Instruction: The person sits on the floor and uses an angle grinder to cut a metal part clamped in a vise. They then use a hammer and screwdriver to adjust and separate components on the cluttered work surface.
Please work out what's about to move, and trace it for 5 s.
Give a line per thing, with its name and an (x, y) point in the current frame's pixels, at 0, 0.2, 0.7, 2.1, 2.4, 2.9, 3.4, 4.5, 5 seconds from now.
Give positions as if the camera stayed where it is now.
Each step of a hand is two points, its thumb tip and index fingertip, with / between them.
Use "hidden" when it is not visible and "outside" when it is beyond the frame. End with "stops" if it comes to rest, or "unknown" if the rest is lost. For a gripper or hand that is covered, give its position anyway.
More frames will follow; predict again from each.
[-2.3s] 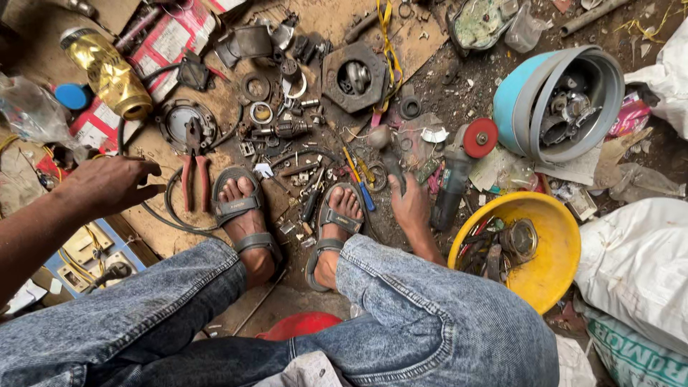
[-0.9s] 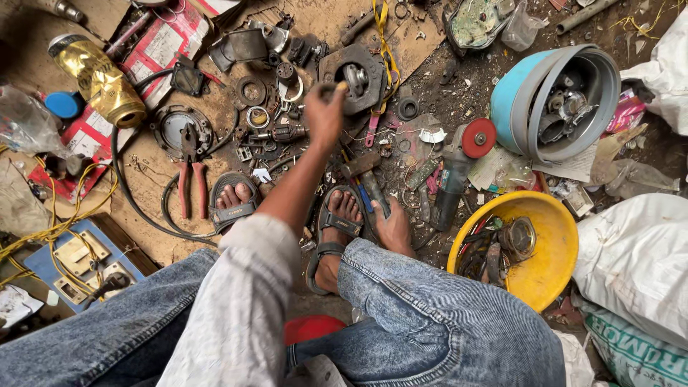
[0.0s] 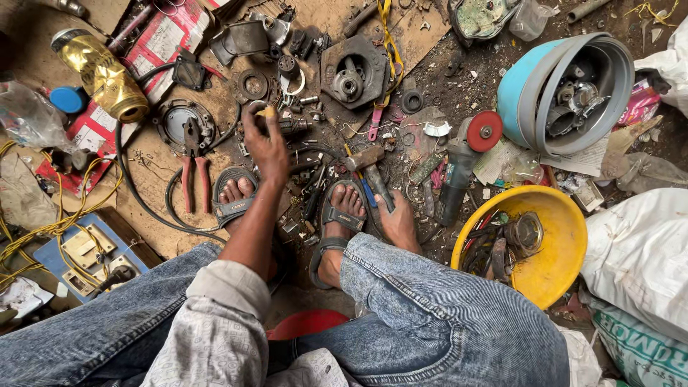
small sledge hammer: (374, 175) (388, 183) (405, 189) (407, 180) (406, 178) (412, 164) (386, 118) (399, 117) (404, 173)
left hand: (270, 115)/(264, 108) (257, 128)/(247, 117) (240, 152)/(226, 141) (350, 89)/(354, 77) (352, 89)/(354, 77) (361, 98)/(362, 83) (358, 100)/(361, 82) (348, 116)/(354, 92) (298, 130)/(294, 128)
right hand: (378, 197)/(384, 199) (391, 204)/(394, 211) (401, 204)/(405, 211) (399, 200)/(402, 208) (400, 200)/(401, 206) (411, 193)/(408, 203) (393, 148)/(396, 157) (412, 161)/(418, 177) (404, 195)/(412, 204)

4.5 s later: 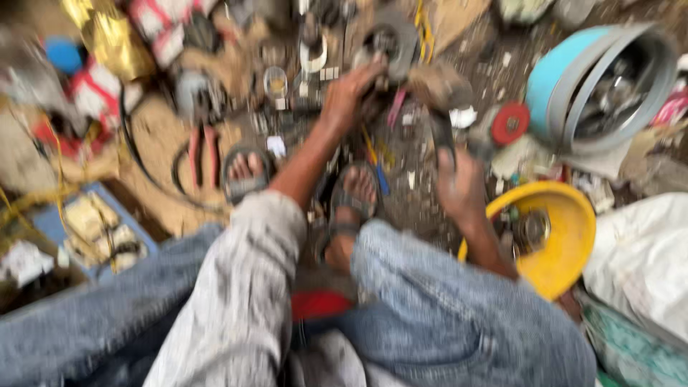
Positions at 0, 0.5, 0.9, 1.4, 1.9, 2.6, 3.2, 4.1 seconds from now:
small sledge hammer: (441, 113) (428, 168) (448, 167) stops
small shiny metal housing: hidden (368, 75) (368, 75) (368, 75) (368, 75) (368, 75) (396, 171) (392, 169)
round metal fragment: hidden (401, 55) (401, 55) (476, 89) hidden hidden hidden hidden
left hand: (375, 104)/(385, 79) (322, 113)/(317, 111) (353, 98)/(345, 80) (361, 80)/(347, 61) (354, 97)/(330, 72) (353, 83)/(348, 66) (308, 91)/(307, 76) (333, 123)/(335, 98)
right hand: (443, 159)/(444, 175) (422, 190)/(428, 200) (427, 112)/(435, 105) (493, 103)/(498, 90) (442, 213)/(427, 210) (388, 115)/(401, 87) (409, 171)/(416, 156) (399, 163)/(403, 150)

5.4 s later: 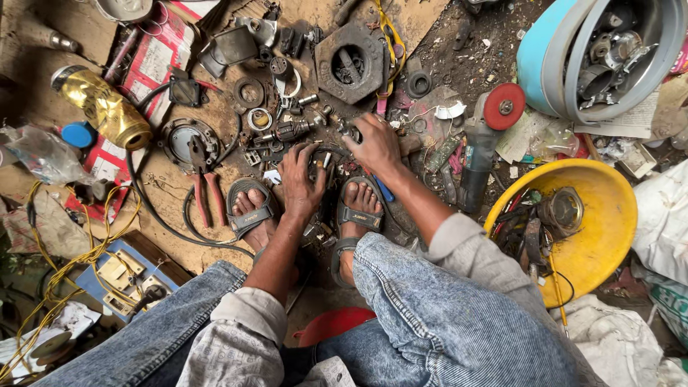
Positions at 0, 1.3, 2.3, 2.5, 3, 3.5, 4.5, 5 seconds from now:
small sledge hammer: (412, 159) (404, 173) (371, 184) (339, 172) (343, 176) (393, 177) (408, 184) (415, 200)
red-handled pliers: (204, 180) (204, 180) (204, 180) (204, 180) (204, 180) (204, 180) (207, 174) (205, 165)
small shiny metal housing: (350, 132) (344, 153) (325, 142) stops
left hand: (319, 168)/(314, 144) (347, 176)/(332, 137) (263, 161)/(248, 148) (259, 165)/(244, 152) (259, 161)/(242, 150) (287, 165)/(278, 151) (227, 186)/(193, 190) (220, 181)/(203, 177)
right hand: (345, 137)/(354, 122) (402, 198)/(415, 182) (375, 206)/(375, 192) (356, 192)/(357, 170) (356, 193)/(357, 171) (397, 189)/(404, 173) (407, 183)/(410, 176) (379, 212)/(376, 202)

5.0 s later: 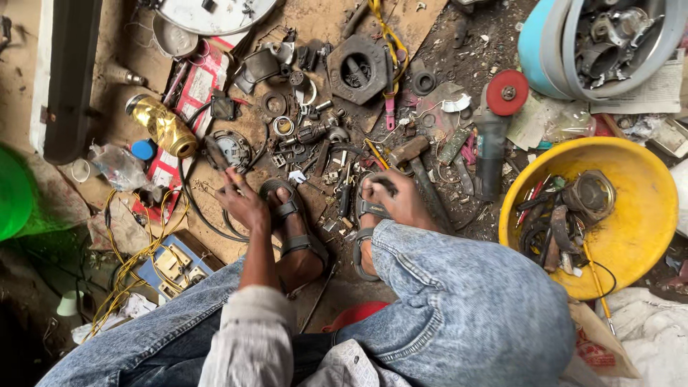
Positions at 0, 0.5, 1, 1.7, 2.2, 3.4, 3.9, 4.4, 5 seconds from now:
red-handled pliers: (227, 171) (354, 161) (364, 166) (342, 156) (369, 185) (422, 181) (430, 184) stops
small shiny metal housing: (338, 135) (338, 135) (338, 135) (324, 135) (355, 132) (408, 126) (413, 130) stops
left hand: (237, 174)/(223, 174) (338, 181)/(350, 173) (279, 185)/(282, 177) (269, 182)/(264, 175) (318, 160)/(318, 154) (385, 186)/(383, 178) (394, 186)/(393, 181) (397, 188)/(391, 180) (391, 180)/(390, 171)
right hand: (376, 188)/(373, 180) (358, 181)/(353, 164) (365, 183)/(351, 160) (374, 168)/(359, 156) (389, 195)/(376, 193) (427, 200)/(413, 198) (433, 202)/(420, 201) (433, 203)/(420, 201) (439, 203)/(426, 198)

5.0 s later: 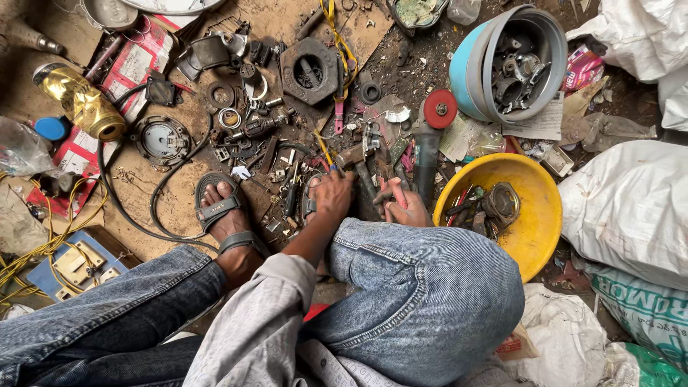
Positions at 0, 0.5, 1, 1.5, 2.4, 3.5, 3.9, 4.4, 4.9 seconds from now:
red-handled pliers: (389, 183) (412, 158) (396, 129) (364, 157) (361, 162) (351, 185) (347, 189) (360, 177) (360, 180)
yellow screwdriver with blue handle: (327, 156) (310, 165) (265, 228) (265, 242) (220, 233) (179, 220) (185, 217) (156, 220) (147, 212)
small shiny metal housing: (372, 139) (352, 123) (318, 96) (286, 129) (283, 136) (289, 180) (278, 195) (288, 166) (290, 170)
left hand: (345, 187)/(345, 178) (307, 192)/(300, 171) (221, 282)/(248, 254) (260, 291)/(269, 264) (229, 270)/(234, 252) (276, 228)/(253, 241) (282, 226)/(259, 240) (244, 221)/(231, 238) (235, 215)/(226, 230)
right hand: (390, 206)/(378, 201) (425, 185)/(415, 173) (418, 167)/(397, 143) (391, 191)/(373, 165) (391, 203)/(385, 189) (375, 217)/(367, 216) (369, 222)/(363, 216) (381, 219)/(375, 221) (381, 222)/(382, 222)

